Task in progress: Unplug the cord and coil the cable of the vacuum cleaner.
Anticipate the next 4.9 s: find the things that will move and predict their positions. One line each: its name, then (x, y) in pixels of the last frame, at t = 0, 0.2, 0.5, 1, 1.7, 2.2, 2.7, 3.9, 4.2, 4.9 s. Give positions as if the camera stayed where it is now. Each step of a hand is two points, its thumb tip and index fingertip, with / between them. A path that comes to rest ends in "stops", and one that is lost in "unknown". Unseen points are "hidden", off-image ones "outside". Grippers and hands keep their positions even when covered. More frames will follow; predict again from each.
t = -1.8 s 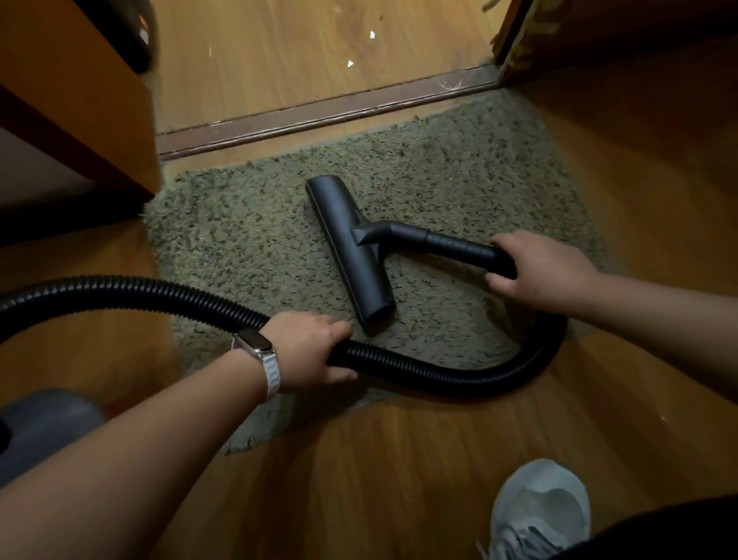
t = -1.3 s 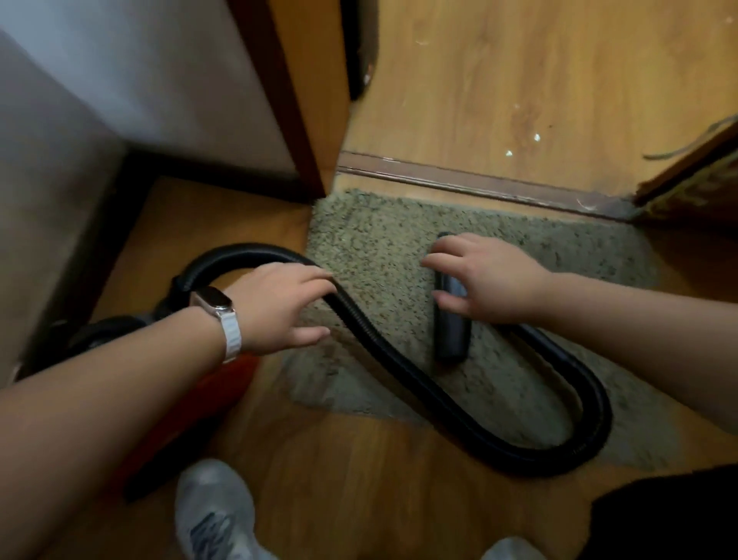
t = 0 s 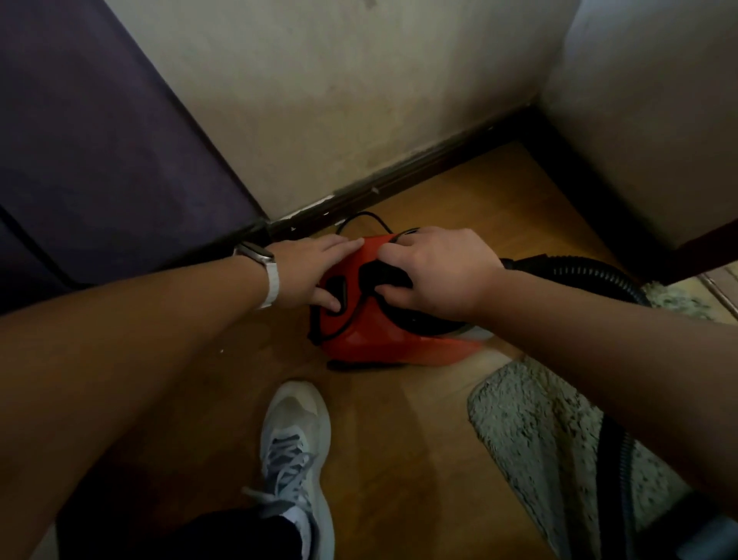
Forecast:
black power cord with plug: (46, 263) (46, 263) (46, 263) (46, 263) (46, 263) outside outside outside (8, 42) outside
left hand: (342, 308)/(361, 235) (340, 306)/(361, 235) (342, 303)/(363, 237) (286, 289)/(291, 242) unknown
right hand: (372, 285)/(372, 258) (370, 284)/(370, 257) (376, 287)/(375, 261) (379, 291)/(383, 262) outside unknown

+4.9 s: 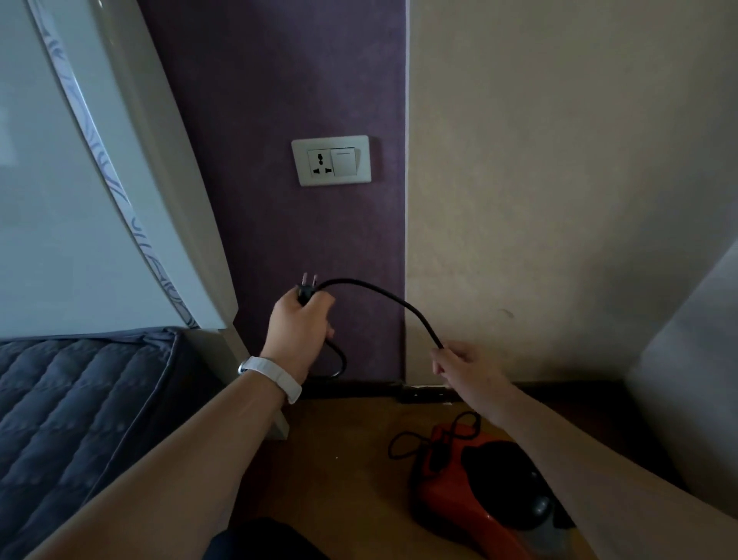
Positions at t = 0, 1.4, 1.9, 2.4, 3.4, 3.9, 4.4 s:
black power cord with plug: (357, 284) (358, 340) (411, 348) (373, 316) (351, 323) (395, 338) (475, 362)
left hand: (328, 294)/(328, 303) (373, 341)/(361, 326) (431, 366)/(423, 369) (390, 306)/(375, 317) (366, 326)/(357, 332) (427, 365)/(420, 339) (501, 394)/(494, 388)
right hand: (430, 349)/(440, 375) (420, 328)/(429, 342) (412, 323)/(414, 324) (398, 394)/(388, 375) (424, 360)/(430, 379) (398, 312)/(403, 336) (485, 309)/(482, 330)

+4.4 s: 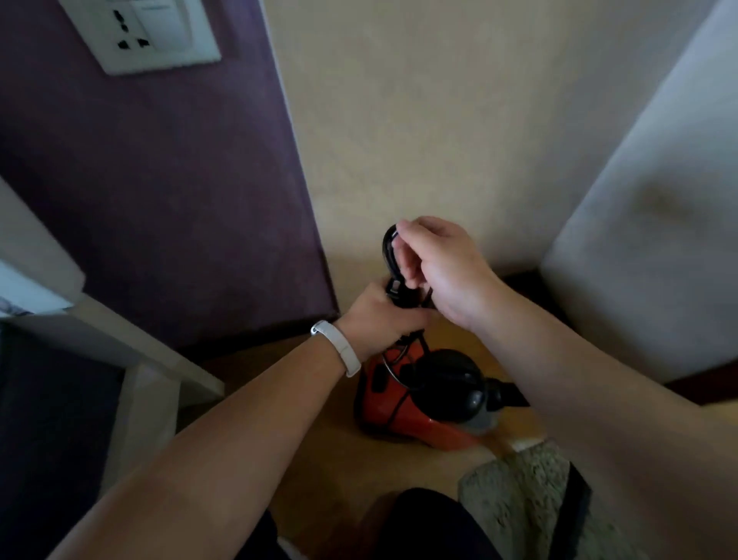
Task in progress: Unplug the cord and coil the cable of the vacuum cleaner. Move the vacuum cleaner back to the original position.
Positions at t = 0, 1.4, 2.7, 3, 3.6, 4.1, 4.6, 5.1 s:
red canister vacuum cleaner: (427, 398) (436, 408) (449, 414) (452, 413) (464, 428) (531, 466) outside hidden
black vacuum hose with floor nozzle: (573, 502) (573, 502) outside outside outside outside hidden hidden
black power cord with plug: (401, 283) (468, 366) (474, 363) (475, 359) (492, 369) (536, 390) outside hidden
left hand: (428, 316)/(420, 311) (459, 383)/(448, 369) (462, 378)/(450, 364) (468, 377)/(452, 361) (490, 398)/(476, 383) (552, 429)/(537, 431) outside unknown
right hand: (399, 223)/(397, 250) (497, 404)/(526, 377) (533, 555)/(553, 558) (533, 540)/(539, 532) (577, 509)/(591, 495) (620, 508)/(668, 474) outside unknown

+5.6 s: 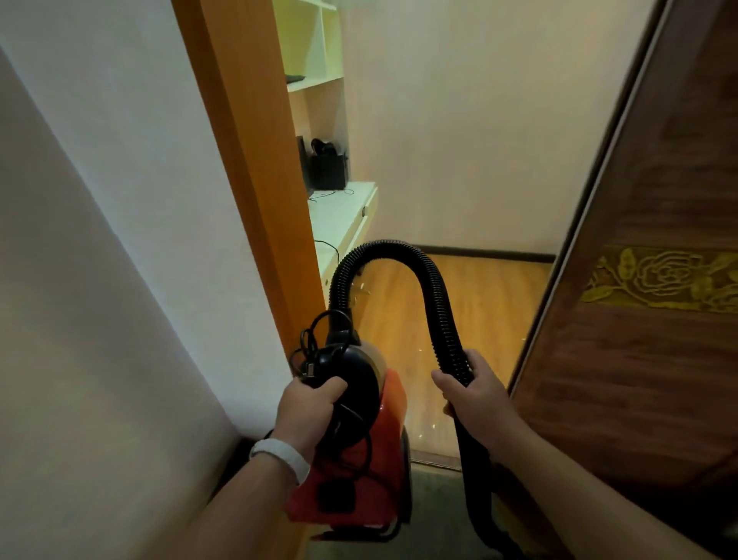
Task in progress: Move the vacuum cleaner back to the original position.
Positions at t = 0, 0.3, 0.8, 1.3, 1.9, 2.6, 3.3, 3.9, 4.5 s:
red canister vacuum cleaner: (355, 433) (392, 407) (491, 436) outside outside hidden hidden hidden hidden
black vacuum hose with floor nozzle: (450, 352) (535, 344) outside hidden hidden hidden hidden hidden hidden
black power cord with plug: (316, 356) (371, 330) (503, 356) outside outside hidden hidden hidden hidden
left hand: (342, 383)/(339, 386) (393, 360)/(387, 360) (510, 391)/(509, 394) outside outside unknown
right hand: (433, 376)/(440, 364) (516, 370)/(525, 357) outside unknown

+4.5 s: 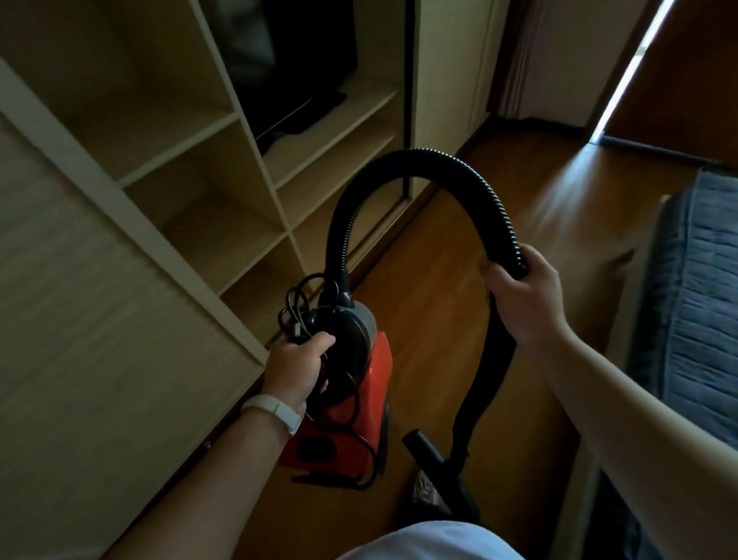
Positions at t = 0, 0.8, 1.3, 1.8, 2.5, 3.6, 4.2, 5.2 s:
red canister vacuum cleaner: (343, 390) (382, 170) (415, 116) (488, 67) (563, 26) outside outside outside
black vacuum hose with floor nozzle: (503, 248) (502, 90) (527, 52) (595, 10) outside outside outside outside
black power cord with plug: (300, 318) (369, 128) (415, 81) (486, 35) (574, 1) outside outside outside
left hand: (331, 337)/(328, 359) (383, 146)/(380, 151) (422, 94)/(421, 98) (494, 46)/(495, 49) (577, 11)/(577, 12) outside outside outside
right hand: (484, 263)/(487, 257) (488, 102)/(493, 96) (513, 62)/(518, 60) (580, 21)/(584, 21) outside outside outside outside

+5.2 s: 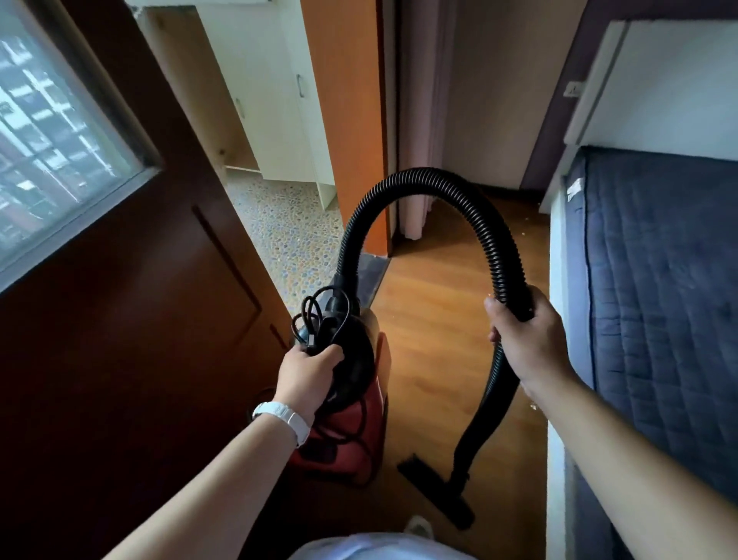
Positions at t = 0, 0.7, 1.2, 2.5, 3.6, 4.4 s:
red canister vacuum cleaner: (348, 395) (401, 222) (445, 167) (514, 94) (526, 137) (528, 177)
black vacuum hose with floor nozzle: (509, 277) (530, 145) (569, 110) (598, 48) (569, 109) (563, 153)
black power cord with plug: (317, 323) (398, 182) (444, 132) (516, 78) (520, 128) (525, 172)
left hand: (339, 351)/(337, 347) (406, 195)/(404, 196) (455, 138)/(447, 144) (521, 83)/(517, 84) (529, 129)/(524, 131) (534, 173)/(529, 175)
right hand: (487, 298)/(496, 303) (513, 154)/(518, 160) (552, 118)/(555, 122) (587, 50)/(589, 56) (561, 115)/(565, 114) (553, 156)/(558, 159)

